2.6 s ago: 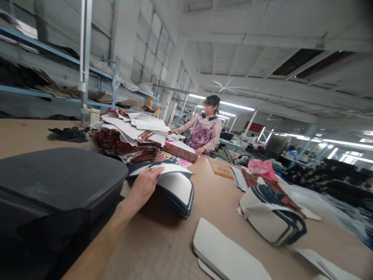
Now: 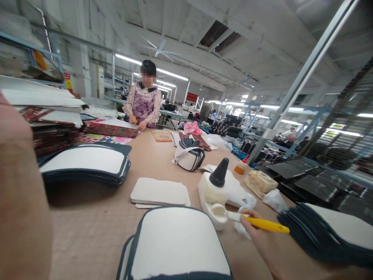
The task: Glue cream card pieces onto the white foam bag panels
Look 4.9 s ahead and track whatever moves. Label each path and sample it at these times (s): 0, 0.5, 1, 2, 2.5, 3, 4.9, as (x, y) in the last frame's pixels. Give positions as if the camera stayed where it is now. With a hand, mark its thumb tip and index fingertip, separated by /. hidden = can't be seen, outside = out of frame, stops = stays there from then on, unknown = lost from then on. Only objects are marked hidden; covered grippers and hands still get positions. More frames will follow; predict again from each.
yellow-handled glue brush: (258, 222) (248, 235) (201, 168) (183, 174) (151, 180) (177, 171) (183, 217)
right hand: (239, 217)/(238, 216) (237, 232)/(235, 234) (190, 168)/(190, 170) (176, 176)/(178, 179) (145, 184)/(146, 188) (171, 174)/(172, 178) (167, 226)/(167, 234)

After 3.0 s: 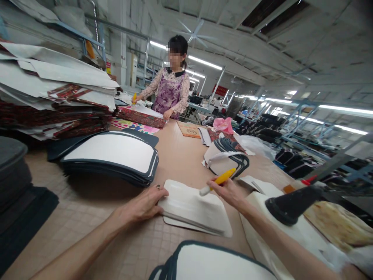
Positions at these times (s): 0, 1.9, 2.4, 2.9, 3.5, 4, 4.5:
yellow-handled glue brush: (219, 180) outside outside outside (223, 209) (224, 216) (229, 218)
left hand: (160, 209)/(167, 201) outside outside (189, 258)/(197, 264) (169, 209)/(172, 204) (164, 208)/(167, 210) (163, 204)/(163, 210)
right hand: (210, 184)/(210, 188) outside outside outside (216, 225)/(209, 202) (223, 232)/(212, 210) (221, 227)/(215, 212)

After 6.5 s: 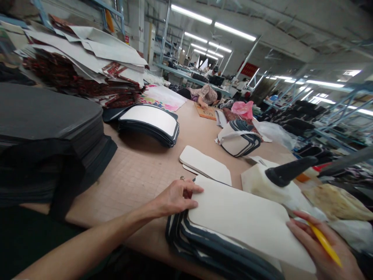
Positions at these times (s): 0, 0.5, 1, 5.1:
yellow-handled glue brush: (319, 237) (317, 243) (299, 242) (175, 127)
cream card piece: (248, 220) (239, 212) (236, 213) hidden
left hand: (198, 206)/(206, 194) (198, 198)/(203, 188) (198, 198)/(201, 186) (129, 113)/(124, 111)
right hand: (290, 221)/(294, 215) (287, 224)/(292, 217) (277, 225)/(281, 218) (167, 125)/(170, 126)

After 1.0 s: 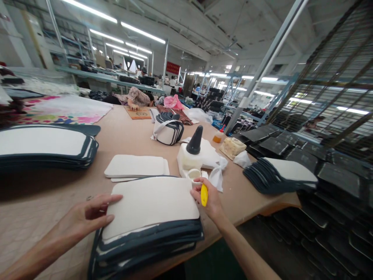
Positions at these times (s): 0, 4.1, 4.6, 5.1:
yellow-handled glue brush: (204, 193) (79, 147) (83, 153) (87, 160)
dark-edged white foam panel: (40, 142) (11, 157) (28, 166) (23, 174)
left hand: (114, 215)/(120, 199) outside (4, 166)/outside outside
right hand: (191, 190)/(193, 183) (65, 150)/(73, 149) unknown

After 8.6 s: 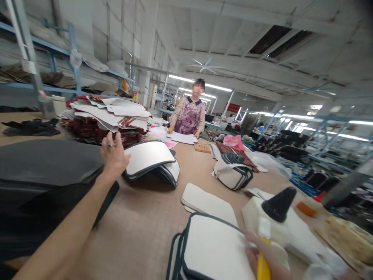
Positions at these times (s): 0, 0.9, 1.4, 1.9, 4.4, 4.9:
yellow-handled glue brush: (263, 253) (269, 203) (205, 180) (219, 185) (225, 208) (230, 212)
dark-edged white foam panel: (214, 249) (222, 239) stops
left hand: (140, 153)/(132, 138) (201, 211)/(207, 205) (191, 210)/(196, 211) (187, 200)/(192, 201) (191, 208)/(191, 204) (188, 202)/(190, 208)
right hand: (250, 250)/(245, 240) (250, 194)/(245, 191) (198, 179)/(199, 183) (213, 187)/(214, 191) (221, 220)/(216, 205) (225, 218)/(220, 211)

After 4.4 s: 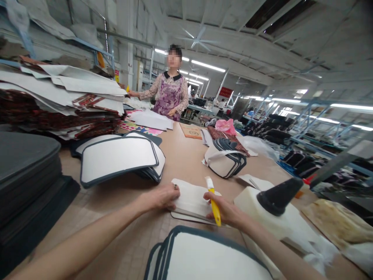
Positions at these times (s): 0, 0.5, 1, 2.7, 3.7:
yellow-handled glue brush: (214, 204) (219, 207) (234, 186) outside outside
cream card piece: (194, 199) (195, 197) (200, 180) outside outside
left hand: (174, 207)/(175, 202) (171, 200)/(173, 207) (174, 185)/(177, 181) outside/(187, 261) outside/(182, 256)
right hand: (209, 218)/(204, 201) (214, 216)/(209, 207) (227, 185)/(224, 177) outside/(309, 278) outside

